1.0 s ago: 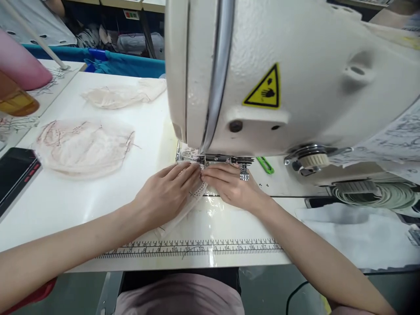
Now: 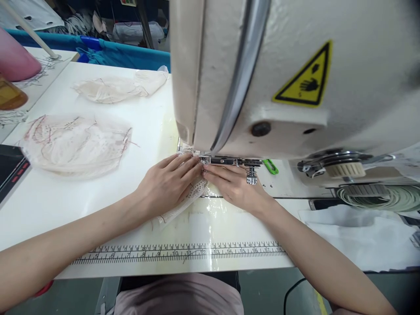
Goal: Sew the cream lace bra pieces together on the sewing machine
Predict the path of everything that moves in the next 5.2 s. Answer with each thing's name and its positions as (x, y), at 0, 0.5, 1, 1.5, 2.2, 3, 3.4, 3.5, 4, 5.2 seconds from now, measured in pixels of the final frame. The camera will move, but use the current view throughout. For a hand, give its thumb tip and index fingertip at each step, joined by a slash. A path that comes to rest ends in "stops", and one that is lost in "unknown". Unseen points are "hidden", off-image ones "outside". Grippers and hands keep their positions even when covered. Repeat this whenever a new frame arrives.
cream lace bra piece: (192, 191) (193, 185) (185, 173) (192, 171) (196, 176) (192, 170) (192, 168) (190, 167) (186, 162) (187, 152)
left hand: (195, 179)/(203, 166) (192, 180)/(200, 169) (163, 199)/(172, 192) (186, 173)/(186, 182) (188, 181)/(203, 169) (191, 178)/(203, 165) (187, 178)/(201, 170) (186, 177)/(200, 169) (185, 176)/(199, 168) (192, 178)/(202, 169)

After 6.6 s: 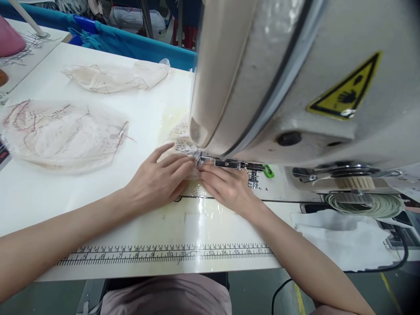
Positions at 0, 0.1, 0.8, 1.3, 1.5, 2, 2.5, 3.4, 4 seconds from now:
cream lace bra piece: (186, 151) (186, 152) (185, 155) (189, 164) (187, 164) (187, 163) (188, 162) (181, 151) (179, 149)
left hand: (188, 175)/(192, 166) (187, 176)/(191, 165) (191, 190)/(196, 180) (187, 188)/(201, 171) (185, 185)/(201, 171) (187, 186)/(201, 169) (189, 185)/(203, 168) (193, 185)/(199, 181) (188, 178)/(193, 172)
right hand: (207, 177)/(201, 176) (205, 180)/(200, 179) (202, 192)/(196, 196) (198, 192)/(196, 195) (198, 193)/(195, 196) (205, 189)/(199, 194) (209, 185)/(203, 189) (213, 181)/(204, 182) (205, 184)/(200, 178)

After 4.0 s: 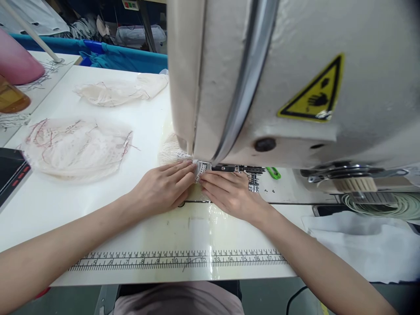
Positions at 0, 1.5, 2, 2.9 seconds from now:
cream lace bra piece: (179, 155) (176, 145) stops
left hand: (189, 183)/(194, 177) (194, 182)/(203, 170) (194, 182)/(201, 167) (194, 181)/(199, 165)
right hand: (207, 188)/(202, 182) (210, 179)/(207, 169) stops

